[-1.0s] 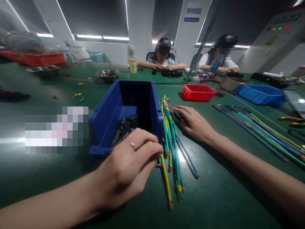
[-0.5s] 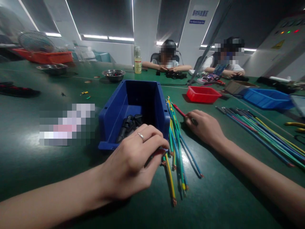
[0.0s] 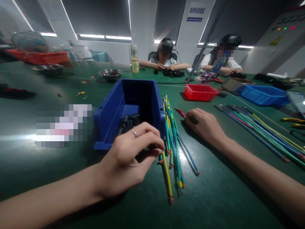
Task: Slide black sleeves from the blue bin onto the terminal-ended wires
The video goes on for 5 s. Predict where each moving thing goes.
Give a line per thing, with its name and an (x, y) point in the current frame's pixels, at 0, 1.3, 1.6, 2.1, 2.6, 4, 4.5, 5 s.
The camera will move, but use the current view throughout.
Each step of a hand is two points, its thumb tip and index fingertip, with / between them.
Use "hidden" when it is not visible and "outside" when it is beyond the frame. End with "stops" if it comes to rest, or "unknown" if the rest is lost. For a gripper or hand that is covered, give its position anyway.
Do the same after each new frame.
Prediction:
red wire with metal terminal: (183, 114) (186, 134) (181, 141) (179, 142) (179, 147) (178, 147) (179, 150) (183, 147)
black sleeve: hidden (156, 132) (158, 134) (162, 138) (164, 145) (167, 146) (168, 148) (171, 145)
left hand: (156, 148)/(164, 150) (153, 136)/(157, 130) (153, 137)/(159, 130) (156, 144)/(164, 134) (160, 149)/(168, 140) (161, 150)/(166, 142) (164, 152)/(166, 144) (157, 140)/(159, 143)
right hand: (185, 119)/(186, 119) (192, 137)/(186, 135) (189, 143)/(182, 141) (187, 145)/(180, 142) (187, 147)/(178, 145) (182, 150)/(174, 146) (178, 155)/(173, 148) (183, 151)/(178, 144)

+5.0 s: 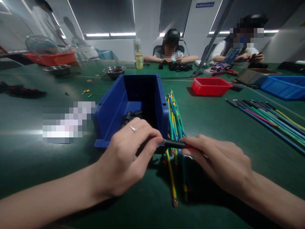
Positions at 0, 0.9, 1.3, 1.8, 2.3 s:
red wire with metal terminal: (188, 147) (188, 150) (191, 139) (188, 141) (188, 143)
left hand: (158, 139)/(161, 143) (159, 137)/(158, 155) (161, 137)/(161, 150) stops
right hand: (188, 152)/(182, 144) (182, 149)/(178, 142) (191, 141)/(186, 138) (191, 143)/(181, 137) (190, 146)/(180, 135)

